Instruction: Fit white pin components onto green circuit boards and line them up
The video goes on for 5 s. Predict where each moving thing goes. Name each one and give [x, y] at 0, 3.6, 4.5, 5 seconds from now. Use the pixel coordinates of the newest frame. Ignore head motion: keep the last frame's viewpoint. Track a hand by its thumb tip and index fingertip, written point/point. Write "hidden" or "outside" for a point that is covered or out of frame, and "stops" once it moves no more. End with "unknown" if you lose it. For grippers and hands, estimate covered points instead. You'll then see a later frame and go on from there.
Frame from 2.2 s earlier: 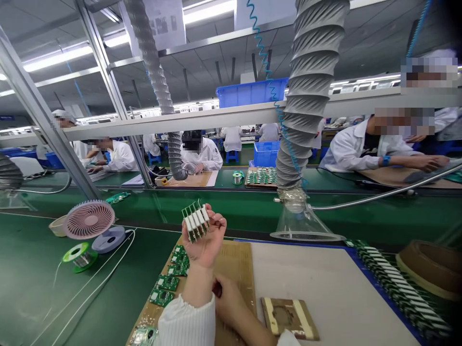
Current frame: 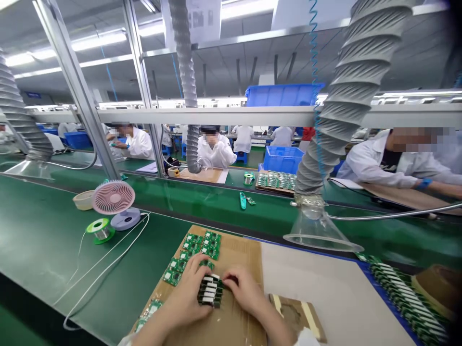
right hand: [225, 280]/[222, 285] [206, 274]/[207, 262] [218, 257]/[214, 247] [209, 269]/[212, 259]

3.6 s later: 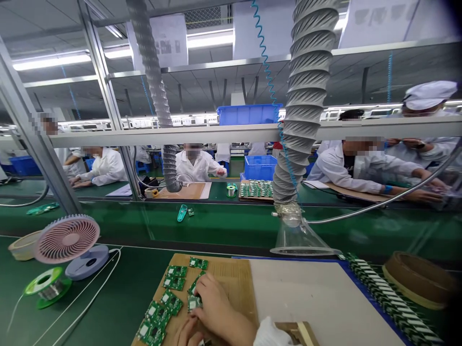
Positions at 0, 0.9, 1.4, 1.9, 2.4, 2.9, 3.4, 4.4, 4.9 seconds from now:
green circuit board: [196, 284] [197, 286] [200, 294] [203, 315] hidden hidden hidden hidden hidden
right hand: [192, 314]/[194, 298] [206, 289]/[200, 277] [196, 307]/[200, 292] [207, 312]/[201, 317] [205, 313]/[200, 311] [206, 308]/[210, 300] [208, 322]/[208, 297] [210, 316]/[201, 309] unknown

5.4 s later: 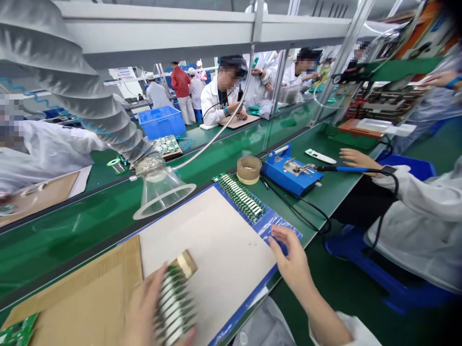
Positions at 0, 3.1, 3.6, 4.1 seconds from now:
right hand: [268, 240]/[268, 230] [185, 308]/[189, 281] outside/[152, 322] [138, 319]/[151, 296]

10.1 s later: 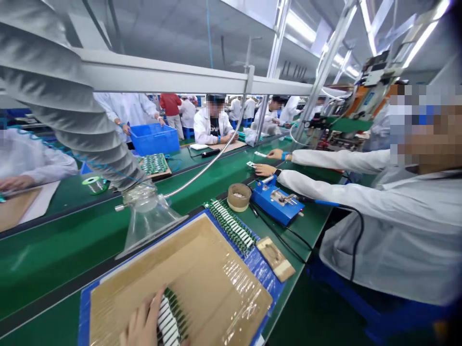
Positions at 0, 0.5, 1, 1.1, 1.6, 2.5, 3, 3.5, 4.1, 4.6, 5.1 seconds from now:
long stack of green circuit boards: hidden [170, 319] [169, 304] [169, 304] [208, 237] [213, 225] [203, 230] stops

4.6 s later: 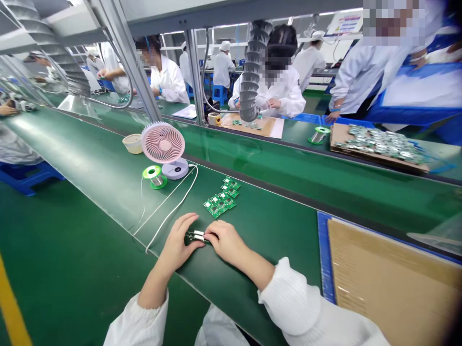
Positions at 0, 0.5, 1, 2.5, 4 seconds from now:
short stack of green circuit boards: [195, 236] [202, 232] [208, 227] [219, 225] [329, 276]
green circuit board: hidden [208, 221] [212, 207] hidden hidden
left hand: [203, 239]/[200, 223] [208, 239]/[204, 232] [213, 233]/[211, 225] [223, 235]/[223, 215] [340, 293]/[331, 255]
right hand: [206, 233]/[207, 238] [213, 231]/[206, 227] [220, 215]/[213, 211] [226, 209]/[229, 207] outside

